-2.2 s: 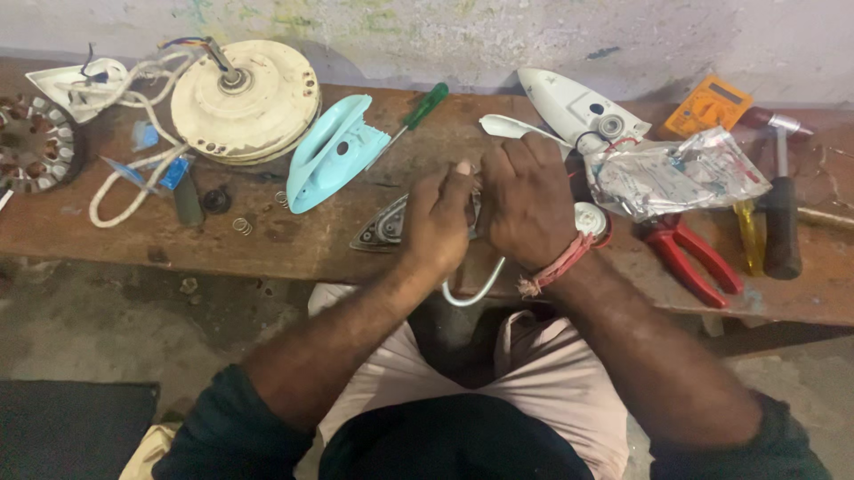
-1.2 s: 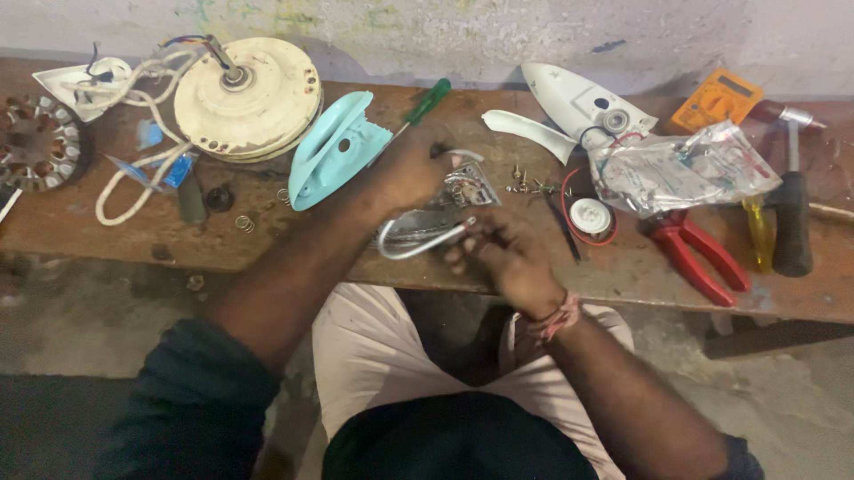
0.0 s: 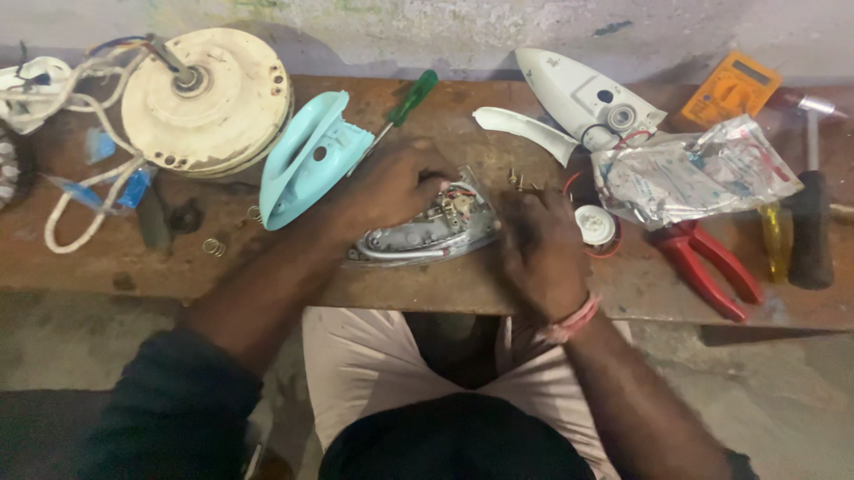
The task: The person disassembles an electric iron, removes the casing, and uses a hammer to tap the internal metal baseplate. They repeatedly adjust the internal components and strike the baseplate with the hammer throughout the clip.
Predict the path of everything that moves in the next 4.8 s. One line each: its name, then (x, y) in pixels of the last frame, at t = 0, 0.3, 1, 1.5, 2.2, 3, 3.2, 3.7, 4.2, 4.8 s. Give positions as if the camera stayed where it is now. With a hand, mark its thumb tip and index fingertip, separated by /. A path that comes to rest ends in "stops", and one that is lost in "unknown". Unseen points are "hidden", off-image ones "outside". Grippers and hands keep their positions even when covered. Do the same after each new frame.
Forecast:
curved silver heating element tube: (419, 233) (420, 230) (430, 230) (428, 230) (426, 230) (431, 229) (426, 229) (421, 225) (407, 219) (417, 220)
metal iron soleplate: (430, 224) (430, 224) (439, 222) (439, 221) (434, 220) (438, 219) (434, 219) (428, 226) (405, 225) (417, 221)
left hand: (442, 186)/(453, 175) (433, 221)/(453, 183) (443, 275)/(449, 177) (439, 272)/(453, 189) (431, 273)/(455, 186) (431, 273)/(455, 179) (434, 267)/(440, 178) (418, 228)/(430, 192) (400, 193)/(432, 180) (393, 203)/(400, 205)
right hand: (499, 223)/(504, 197) (489, 230)/(487, 205) (456, 268)/(479, 197) (459, 261)/(482, 202) (461, 260)/(481, 197) (459, 261)/(473, 211) (458, 257)/(472, 209) (453, 259)/(473, 210) (450, 256)/(477, 200) (450, 255)/(474, 197)

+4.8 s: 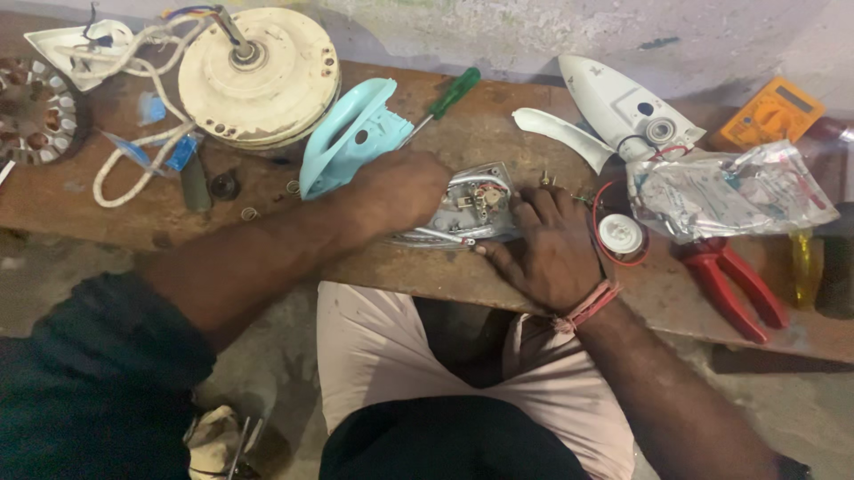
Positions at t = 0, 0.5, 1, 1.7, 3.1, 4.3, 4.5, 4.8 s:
left hand: (429, 194)/(435, 198) (441, 197)/(440, 202) (433, 193)/(437, 187) (430, 208)/(425, 197) (431, 274)/(408, 217) (429, 261)/(408, 230) (426, 259)/(415, 213) (431, 256)/(412, 224)

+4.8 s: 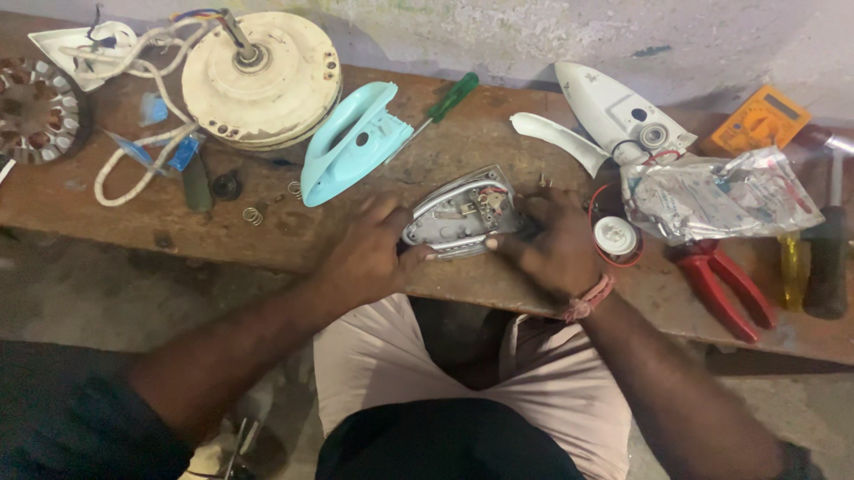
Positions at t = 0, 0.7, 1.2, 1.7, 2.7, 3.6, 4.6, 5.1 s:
left hand: (430, 255)/(412, 223) (431, 259)/(413, 220) (433, 259)/(415, 220) (430, 257)/(413, 216) (430, 251)/(410, 208) (449, 270)/(430, 200) (454, 274)/(434, 201) (431, 242)/(436, 206)
right hand: (493, 245)/(515, 205) (509, 236)/(523, 195) (515, 244)/(519, 200) (486, 185)/(474, 178) (472, 194)/(466, 187) (481, 177)/(483, 178) (508, 225)/(500, 177) (510, 239)/(504, 187)

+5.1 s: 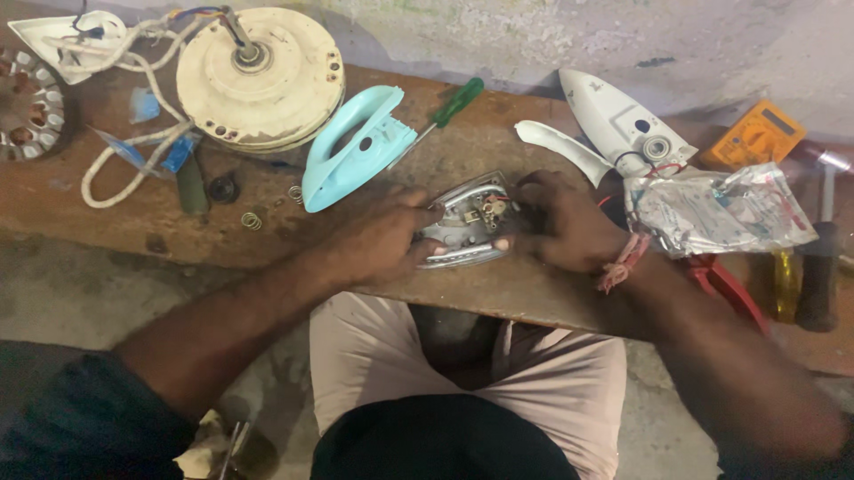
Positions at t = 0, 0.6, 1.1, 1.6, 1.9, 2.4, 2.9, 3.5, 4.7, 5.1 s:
left hand: (436, 251)/(440, 215) (432, 256)/(440, 213) (433, 252)/(438, 214) (443, 261)/(439, 215) (446, 265)/(443, 212) (447, 276)/(443, 214) (445, 278)/(440, 215) (444, 278)/(438, 216) (447, 269)/(440, 216) (445, 270)/(438, 216)
right hand: (515, 249)/(508, 196) (522, 252)/(509, 198) (528, 249)/(531, 197) (535, 278)/(551, 270) (534, 275)/(552, 270) (529, 277)/(542, 263) (525, 284)/(533, 240) (522, 291)/(530, 251) (533, 273)/(546, 241) (535, 269)/(547, 243)

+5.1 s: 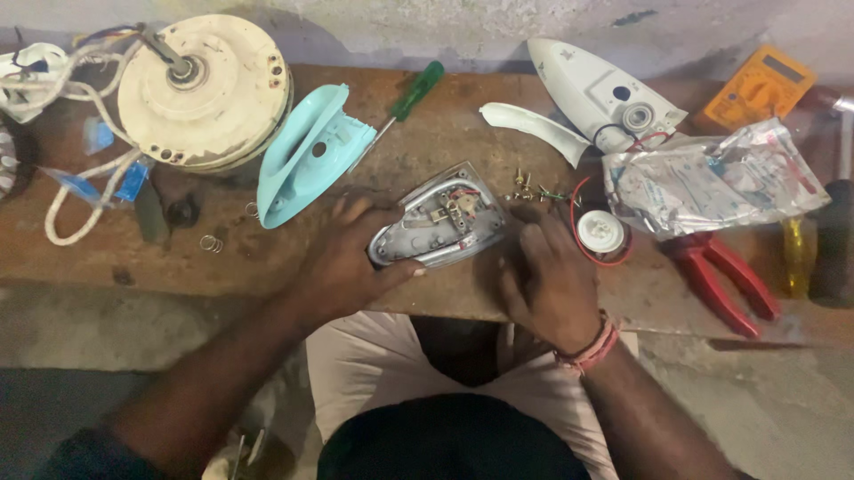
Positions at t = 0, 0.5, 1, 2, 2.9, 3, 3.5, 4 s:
left hand: (414, 273)/(401, 216) (412, 272)/(398, 216) (373, 231)/(371, 201) (400, 230)/(387, 204) (400, 257)/(390, 220) stops
right hand: (507, 264)/(516, 235) (503, 259)/(510, 223) (504, 256)/(510, 227) (427, 294)/(420, 261) (428, 294)/(416, 262) (444, 272)/(437, 245) (476, 181)/(451, 158) (479, 208)/(459, 192)

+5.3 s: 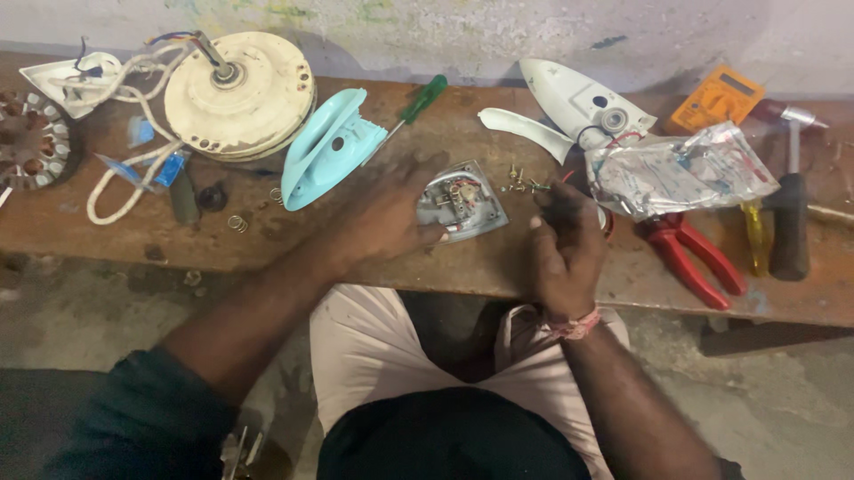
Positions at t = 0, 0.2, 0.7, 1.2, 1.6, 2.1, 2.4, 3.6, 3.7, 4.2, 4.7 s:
curved silver heating element tube: (442, 204) (449, 202) (450, 226) (439, 209) stops
metal iron soleplate: (454, 204) (460, 204) (456, 230) (448, 215) (451, 217) (449, 217) (449, 217) (446, 213) stops
left hand: (442, 236)/(444, 151) (438, 246)/(458, 159) (420, 220)/(485, 181) (443, 227)/(458, 152) (461, 246)/(459, 177) (461, 250)/(458, 179) (463, 251)/(459, 177) (438, 183)/(453, 159) (417, 146)/(427, 123) (397, 172)/(413, 160) (410, 206)/(416, 160)
right hand: (538, 221)/(556, 186) (537, 222)/(556, 186) (518, 220)/(524, 198) (493, 237)/(487, 217) (489, 235)/(483, 217) (490, 236)/(481, 216) (490, 237)/(481, 217) (485, 245)/(487, 210) (488, 245)/(486, 213) (496, 244)/(485, 213) (495, 241)/(482, 214)

